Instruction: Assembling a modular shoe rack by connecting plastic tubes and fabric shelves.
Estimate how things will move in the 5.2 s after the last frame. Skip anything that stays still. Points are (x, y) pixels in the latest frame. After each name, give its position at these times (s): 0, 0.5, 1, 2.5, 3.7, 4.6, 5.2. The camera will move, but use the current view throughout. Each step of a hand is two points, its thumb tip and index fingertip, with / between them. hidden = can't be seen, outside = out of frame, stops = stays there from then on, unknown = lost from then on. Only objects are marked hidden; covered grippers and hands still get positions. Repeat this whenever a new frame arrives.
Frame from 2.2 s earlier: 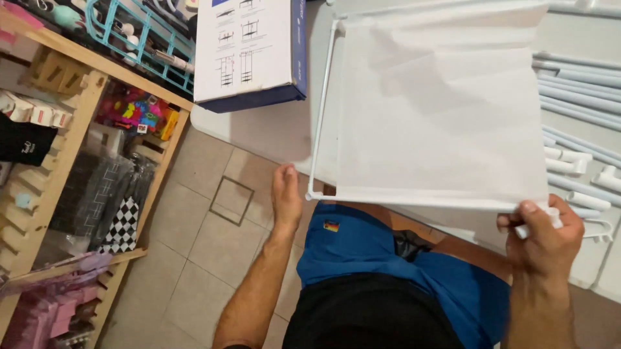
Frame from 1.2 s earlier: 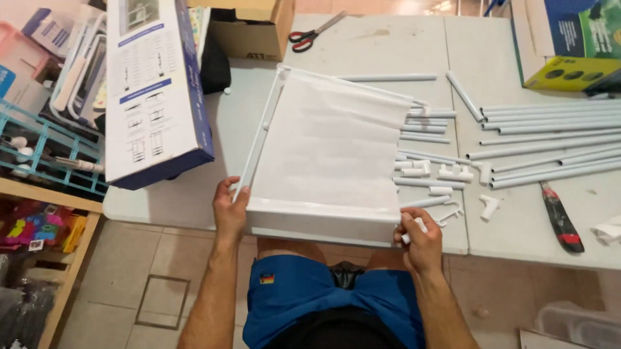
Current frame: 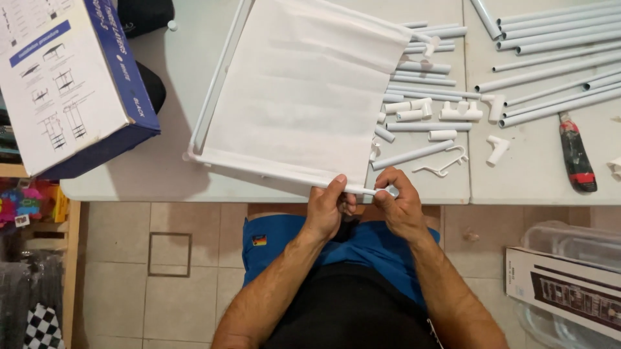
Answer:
white fabric shelf with tube frame: (299, 92) (294, 95) (301, 97) (300, 90) (269, 83) (244, 59) (251, 73)
white plastic corner connector: (388, 192) (384, 196) (383, 199) (390, 196) (284, 205) (221, 179) (256, 186)
pale grey tube: hidden hidden hidden hidden hidden (384, 56) (407, 45)
left hand: (344, 176)/(351, 190) (344, 175)/(352, 193) (361, 216)/(345, 218) (359, 191)/(342, 198) (259, 200)/(253, 185) (192, 176)/(192, 158) (230, 185)/(227, 170)
right hand: (379, 188)/(379, 187) (365, 195)/(375, 189) (362, 197)/(371, 194) (374, 193)/(379, 191) (372, 200)/(370, 189) (381, 59)/(377, 59) (421, 60)/(418, 56)

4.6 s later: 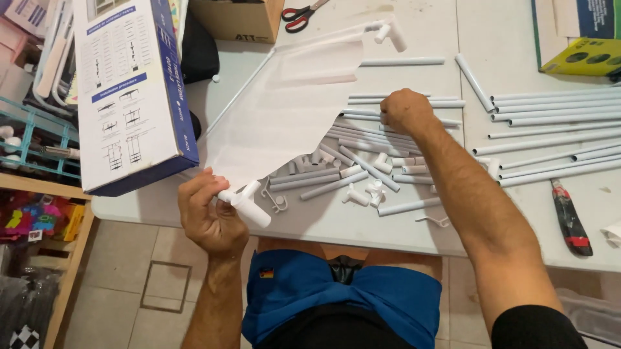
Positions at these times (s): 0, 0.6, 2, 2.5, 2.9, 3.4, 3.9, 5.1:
white fabric shelf with tube frame: (281, 111) (285, 122) (291, 134) (307, 108) (331, 109) (349, 125) (377, 101) (506, 108)
white plastic corner connector: (248, 205) (277, 215) (342, 229) (397, 211) (472, 220) (527, 251) (582, 243) outside
pale grey tube: (393, 115) (413, 109) (458, 200) (475, 131) (499, 42) (532, 18) outside outside
left hand: (227, 199)/(227, 185) (255, 211)/(253, 198) (395, 107)/(394, 112) outside outside unknown
right hand: (389, 118)/(386, 118) (425, 122)/(423, 118) (473, 256)/(463, 250) (507, 194)/(494, 182) (523, 131)/(514, 116) (546, 119)/(544, 110) (580, 91)/(545, 89) outside

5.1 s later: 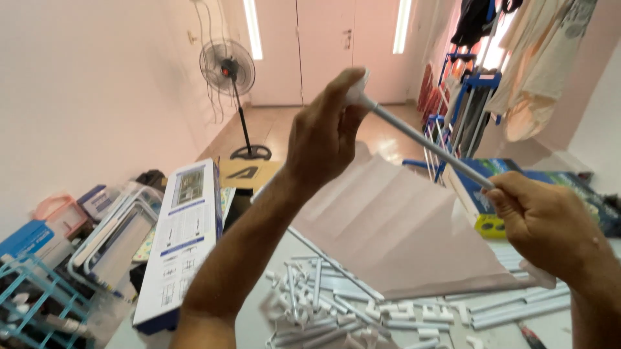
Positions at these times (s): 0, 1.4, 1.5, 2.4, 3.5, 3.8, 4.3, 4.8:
white fabric shelf with tube frame: (398, 228) (408, 200) (408, 199) (409, 207) (399, 235) (417, 244) (434, 230) (458, 212)
white plastic corner connector: (540, 275) hidden hidden hidden (504, 126) (510, 137) (525, 121) (552, 121)
pale grey tube: (441, 153) (446, 102) (439, 107) (427, 124) (367, 146) (380, 140) (387, 156) (389, 153)
left hand: (365, 104)/(361, 79) (335, 113)/(340, 100) (332, 116)/(335, 100) (337, 116)/(339, 108) (434, 157)/(424, 143) (437, 116)/(446, 118) (432, 142)/(461, 127) (427, 138)/(449, 119)
right hand: (495, 195)/(494, 197) (517, 107)/(522, 104) (514, 115)/(514, 123) (467, 136)/(501, 157) (496, 149)/(513, 101) (507, 146)/(516, 115) (519, 126)/(522, 101) (544, 131)/(551, 103)

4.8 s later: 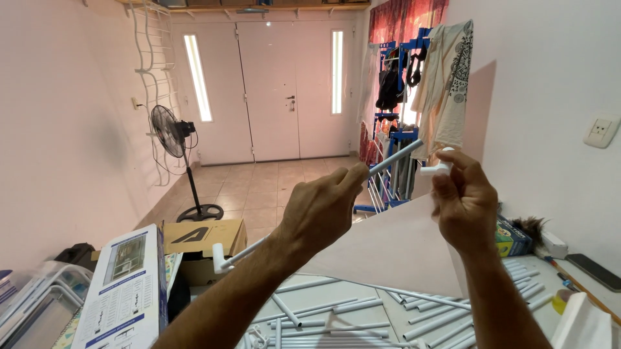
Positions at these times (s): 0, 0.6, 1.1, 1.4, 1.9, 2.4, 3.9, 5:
white fabric shelf with tube frame: (388, 247) (416, 232) (416, 231) (415, 231) (412, 230) (409, 236) (389, 259) (373, 285)
white plastic corner connector: (440, 167) (470, 149) (471, 149) (469, 149) (469, 150) (461, 160) (462, 194) (464, 208)
pale grey tube: (325, 202) (344, 206) (342, 205) (340, 209) (338, 209) (335, 208) (330, 211) (371, 180)
left hand: (354, 187)/(368, 170) (371, 191)/(378, 185) (365, 189)/(375, 184) (369, 193)/(377, 186) (362, 193)/(372, 185) (357, 198)/(371, 188) (361, 208)/(377, 202) (243, 319)/(253, 340)
right hand: (436, 175)/(436, 153) (465, 157)/(471, 141) (468, 157)/(474, 141) (466, 156)/(474, 141) (466, 158)/(472, 142) (454, 165)/(459, 140) (418, 218)/(447, 193) (480, 198)/(468, 204)

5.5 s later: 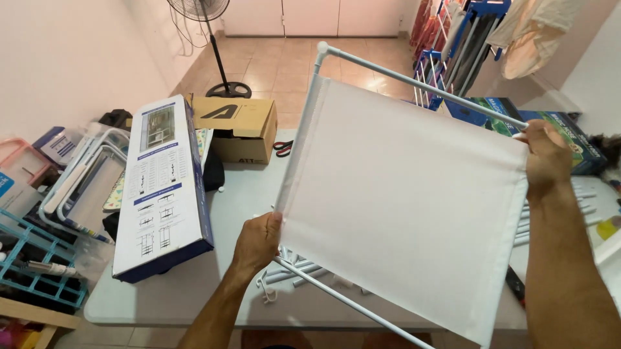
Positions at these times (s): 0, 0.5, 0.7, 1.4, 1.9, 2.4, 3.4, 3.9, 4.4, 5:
white fabric shelf with tube frame: (403, 204) (344, 124) (343, 119) (341, 125) (331, 124) (405, 170) (308, 174) (313, 166) (389, 201) (502, 235)
white plastic corner connector: (503, 76) (442, 50) hidden hidden hidden (351, 35) (129, 41) (130, 45) hidden hidden
pale grey tube: (427, 87) (412, 41) (390, 40) (295, 34) (209, 29) (308, 118) (144, 138) (156, 120) (268, 224) hidden
left hand: (278, 212)/(273, 239) (247, 180)/(256, 202) (249, 182)/(262, 203) (255, 190)/(269, 208) (242, 186)/(247, 170) (405, 176)/(407, 155) (469, 112)/(468, 104) (495, 76)/(492, 66) (526, 68)/outside (419, 79)/(373, 119)
right hand: (531, 123)/(527, 128) (442, 206)/(429, 210) (447, 199)/(436, 207) (504, 203)/(447, 212) (569, 228)/(546, 179) (567, 197)/(578, 165) (620, 50)/(534, 122) (620, 90)/(500, 104) (537, 93)/(479, 111) (477, 122)/(484, 133)

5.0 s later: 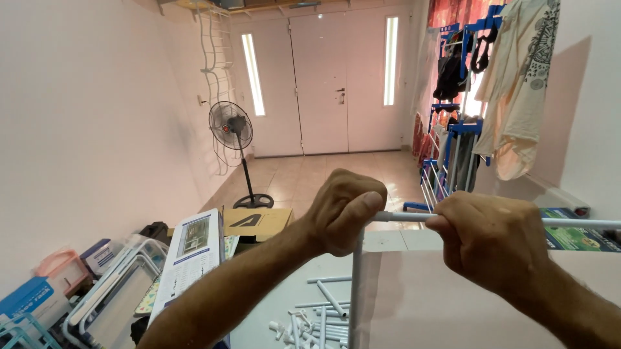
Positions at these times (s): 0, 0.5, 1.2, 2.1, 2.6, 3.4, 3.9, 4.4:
white fabric shelf with tube frame: (466, 301) (461, 307) (490, 294) (554, 222) (469, 213) (445, 298) (434, 282) (427, 249)
pale grey tube: hidden hidden outside (430, 214) (420, 166) (365, 316) outside outside
left hand: (376, 196)/(359, 219) (377, 204)/(360, 222) (369, 221)/(360, 239) (440, 344)/(413, 323) (384, 213)/(376, 136) (390, 206)/(393, 189) (389, 193)/(383, 207) (317, 154)/(315, 170)
right hand: (432, 219)/(447, 226) (423, 217)/(435, 230) (402, 227)/(416, 212) (518, 184)/(494, 189) (496, 215)/(486, 244) (474, 230)/(499, 252) (468, 180)/(479, 174) (601, 178)/(618, 160)

